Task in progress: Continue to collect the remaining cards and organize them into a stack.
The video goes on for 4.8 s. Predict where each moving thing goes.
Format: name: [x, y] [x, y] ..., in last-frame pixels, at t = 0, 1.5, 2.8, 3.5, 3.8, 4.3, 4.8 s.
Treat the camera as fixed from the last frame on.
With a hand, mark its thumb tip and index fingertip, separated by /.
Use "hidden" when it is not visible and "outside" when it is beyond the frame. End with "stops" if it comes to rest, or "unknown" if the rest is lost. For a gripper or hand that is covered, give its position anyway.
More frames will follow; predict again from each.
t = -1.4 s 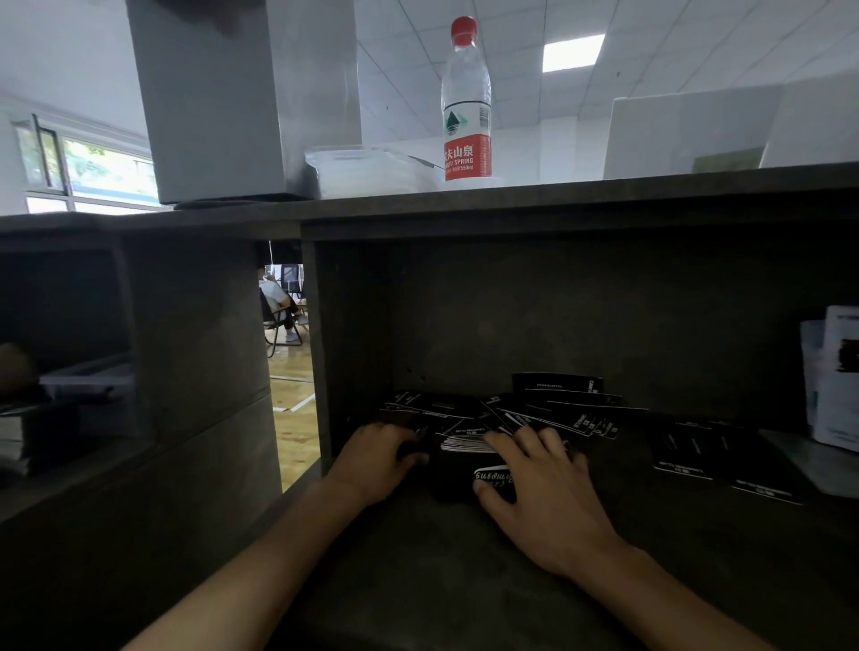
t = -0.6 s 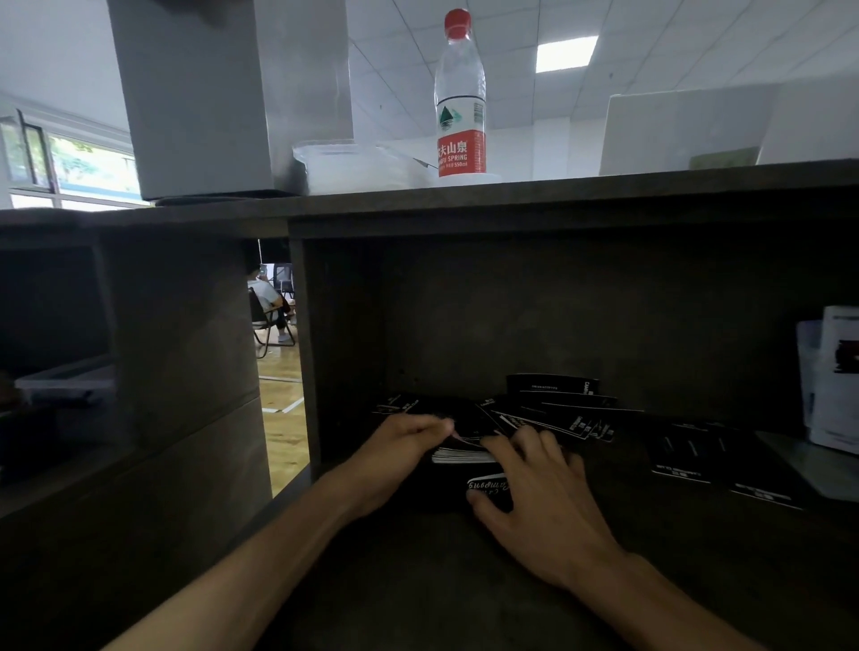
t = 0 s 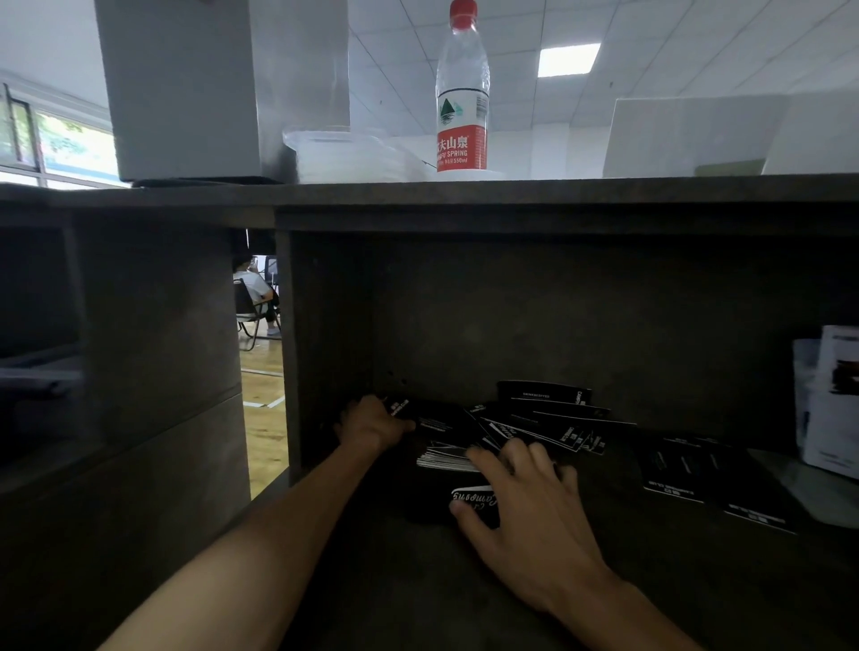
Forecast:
black card with white logo: hidden hidden hidden [378, 435] [384, 454] [395, 453] [392, 461]
left hand: [417, 424]/[384, 413] [438, 408]/[422, 405] [421, 425]/[389, 420] [375, 439]/[371, 411] [373, 463]/[374, 447] [362, 436]/[377, 433] [363, 439]/[377, 422]

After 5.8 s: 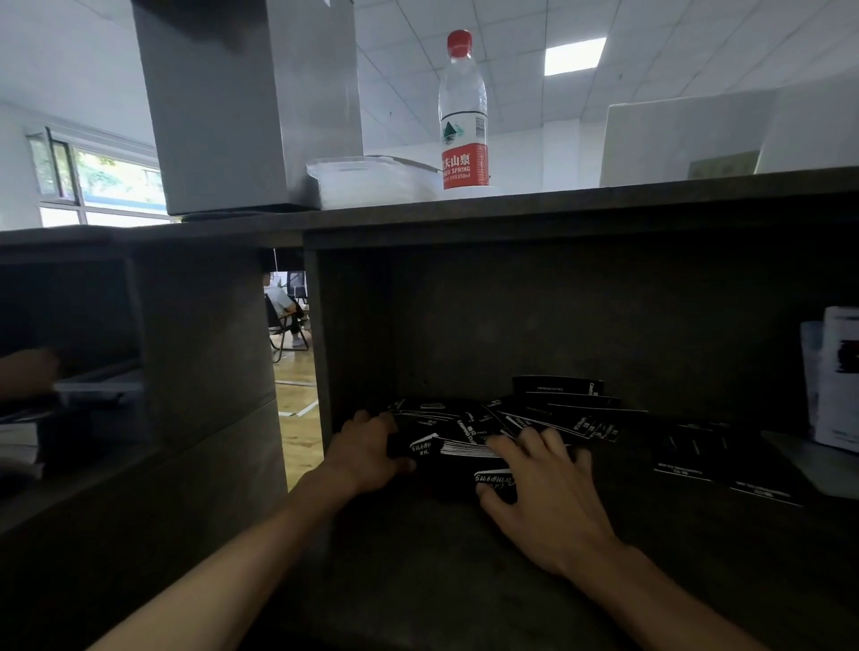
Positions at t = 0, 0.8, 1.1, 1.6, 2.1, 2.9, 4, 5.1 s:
black card with white logo: hidden [401, 441] [422, 437] [442, 431] hidden hidden hidden hidden
left hand: [409, 463]/[395, 432] [468, 438]/[477, 429] [417, 423]/[404, 436] [402, 428]/[416, 420] [434, 401]/[439, 399] [398, 438]/[392, 422] [464, 419]/[449, 408] [438, 398]/[443, 433]
right hand: [474, 476]/[482, 430] [470, 482]/[486, 427] [469, 481]/[482, 427] [470, 480]/[484, 419] [468, 482]/[481, 426] [468, 483]/[478, 433] [467, 485]/[475, 430] [468, 486]/[481, 407]

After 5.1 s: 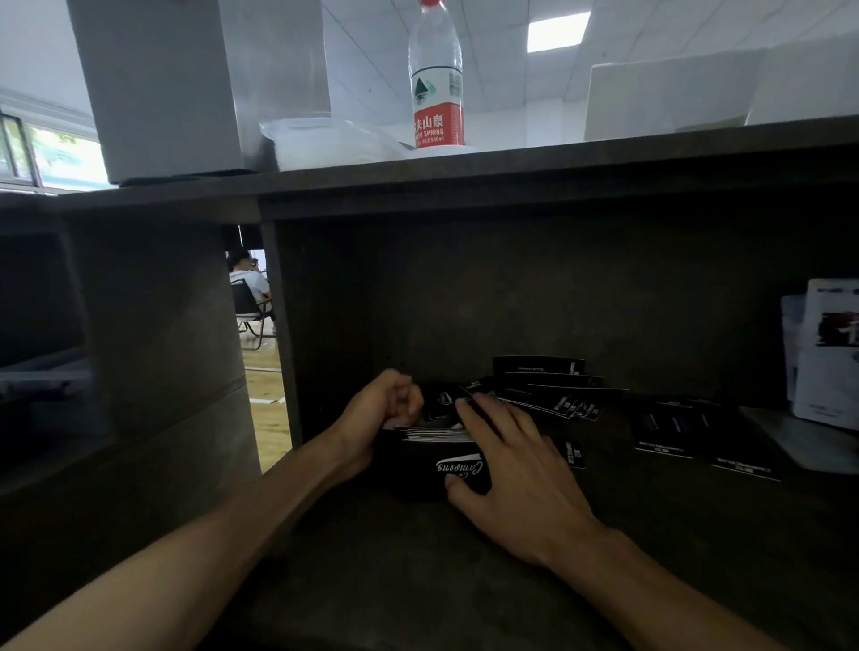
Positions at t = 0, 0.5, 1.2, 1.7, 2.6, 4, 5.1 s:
stack of black cards: [438, 462] [437, 458] [437, 460] [433, 463] [434, 461] [435, 461] [458, 468]
left hand: [411, 379]/[416, 416] [430, 408]/[396, 393] [374, 427]/[393, 420] [389, 430]/[413, 428] [363, 407]/[378, 407] [367, 423]/[381, 394] [441, 421]/[457, 409]
right hand: [442, 471]/[456, 388] [442, 467]/[455, 413] [441, 469]/[453, 414] [440, 472]/[454, 402] [442, 473]/[451, 416] [441, 471]/[450, 406] [442, 475]/[457, 414]

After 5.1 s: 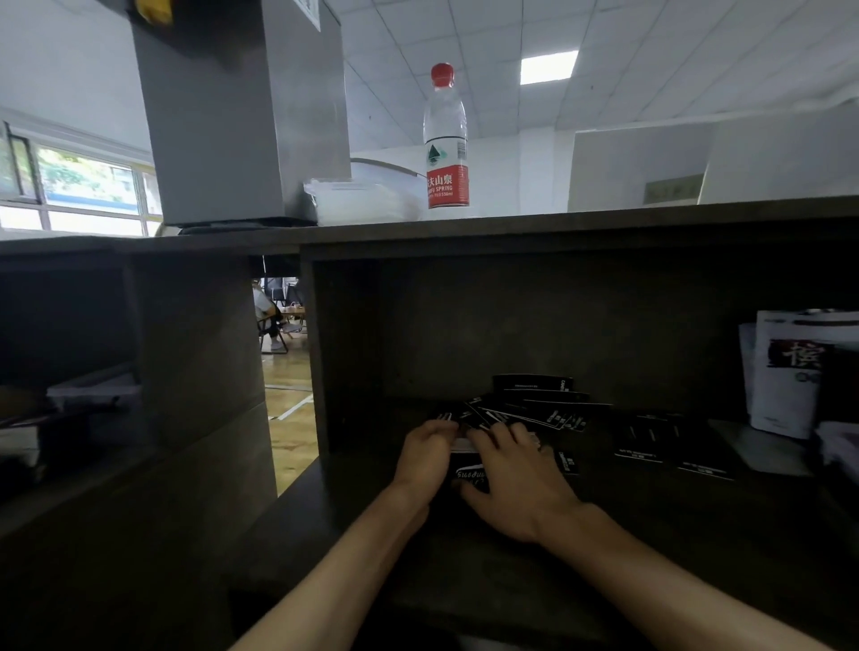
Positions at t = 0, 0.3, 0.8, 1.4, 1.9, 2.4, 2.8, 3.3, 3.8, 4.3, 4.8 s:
stack of black cards: [466, 470] [505, 461] [522, 476] [534, 503] [530, 497] [533, 499] [541, 495] [552, 497] stops
black card with white logo: hidden hidden hidden [464, 437] [464, 437] [444, 430] [498, 421] hidden hidden hidden hidden
black card with white logo: hidden hidden [476, 477] [476, 477] [476, 477] [476, 477] hidden hidden hidden hidden [487, 445]
left hand: [452, 430]/[464, 420] [430, 421]/[441, 426] [462, 434]/[449, 433] [423, 465]/[415, 462] [437, 448]/[415, 443] [439, 422]/[434, 423] [487, 438]/[475, 384] [485, 467]/[507, 477] [502, 471]/[474, 450] [493, 443]/[517, 451] [495, 466]/[482, 441]
right hand: [453, 475]/[465, 424] [499, 476]/[515, 432] [517, 489]/[528, 438] [533, 521]/[536, 459] [531, 515]/[534, 456] [529, 514]/[533, 456] [530, 506]/[556, 422] [543, 507]/[562, 429] [548, 516]/[555, 450] [545, 519]/[553, 446] [549, 513]/[555, 442]

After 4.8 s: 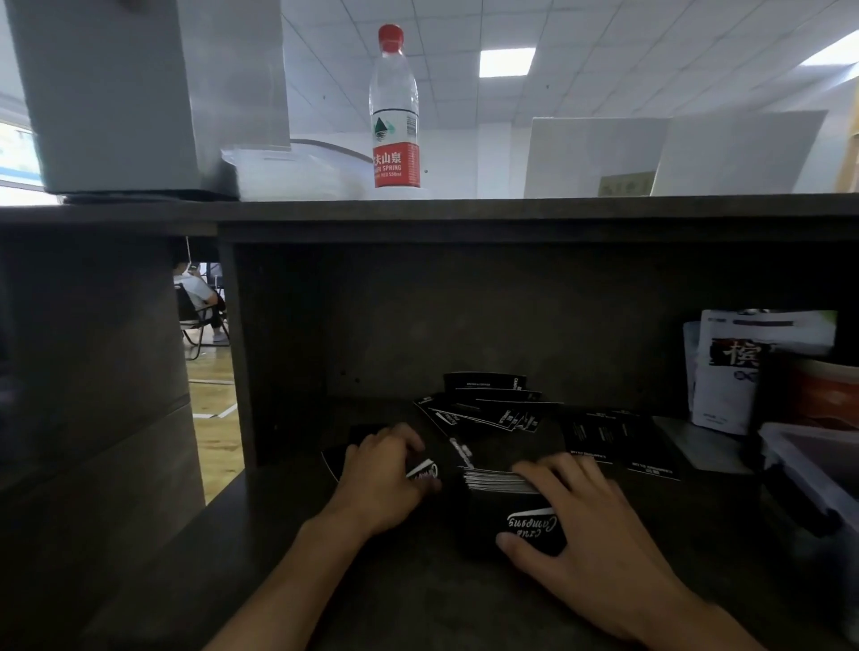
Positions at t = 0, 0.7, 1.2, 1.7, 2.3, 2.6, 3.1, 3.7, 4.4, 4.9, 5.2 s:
stack of black cards: [499, 511] [481, 513] [482, 510] [489, 508] [481, 513] [480, 513] [483, 513] [496, 478] [497, 481] [506, 476] [504, 477]
black card with white logo: [334, 462] [334, 462] [380, 477] hidden hidden hidden hidden hidden hidden hidden hidden
black card with white logo: [362, 432] [362, 432] [362, 432] [362, 432] [367, 465] [370, 465] [410, 434] hidden hidden hidden hidden
left hand: [443, 475]/[430, 449] [428, 427]/[435, 432] [354, 443]/[356, 438] [444, 464]/[465, 480] [375, 462]/[374, 423] [383, 463]/[380, 424] [374, 400]/[367, 394] [442, 412]/[455, 385] [459, 417]/[468, 408] [475, 437]/[491, 446] [494, 418]/[518, 428]
right hand: [499, 534]/[507, 451] [479, 533]/[496, 457] [474, 531]/[493, 451] [481, 529]/[504, 432] [477, 539]/[490, 458] [477, 539]/[490, 459] [479, 536]/[497, 464] [494, 496]/[512, 431] [495, 497]/[511, 441] [500, 491]/[527, 414] [500, 495]/[515, 433]

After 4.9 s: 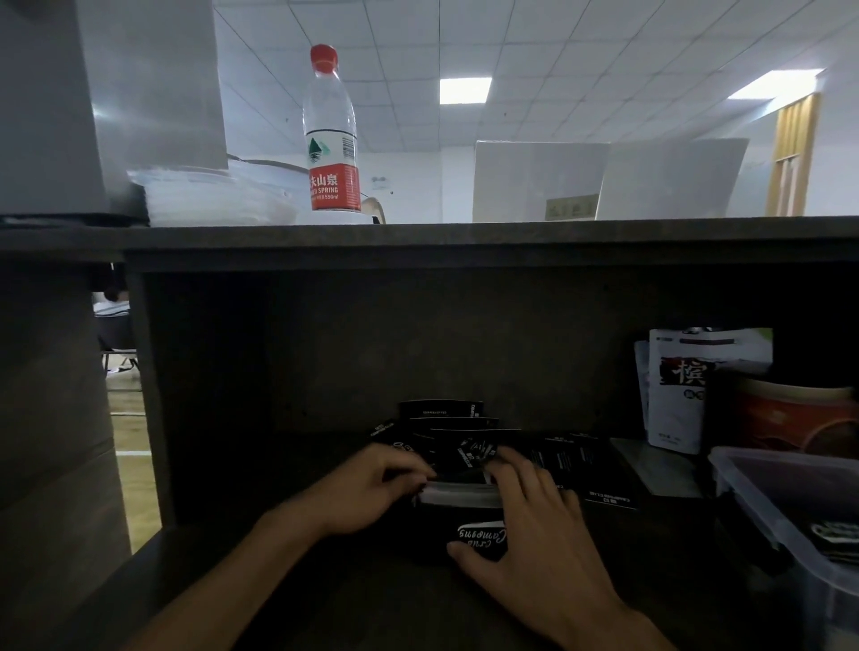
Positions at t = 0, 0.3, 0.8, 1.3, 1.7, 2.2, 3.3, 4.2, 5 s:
stack of black cards: [454, 522] [452, 524] [452, 523] [451, 525] [452, 522] [452, 526] [450, 520] [484, 512] [479, 513]
black card with white logo: [392, 436] [392, 436] [392, 436] [392, 436] [397, 447] [427, 459] hidden hidden hidden
left hand: [423, 477]/[440, 486] [441, 456]/[467, 466] [400, 477]/[401, 476] [417, 451]/[429, 479] [429, 455]/[376, 452] [391, 433]/[421, 430] [413, 455]/[420, 432] [468, 452]/[489, 474] [419, 453]/[438, 429]
right hand: [446, 541]/[476, 450] [446, 546]/[464, 471] [448, 543]/[468, 469] [447, 546]/[465, 464] [448, 545]/[463, 468] [446, 544]/[465, 464] [447, 546]/[462, 471] [471, 529]/[500, 448] [471, 531]/[500, 464]

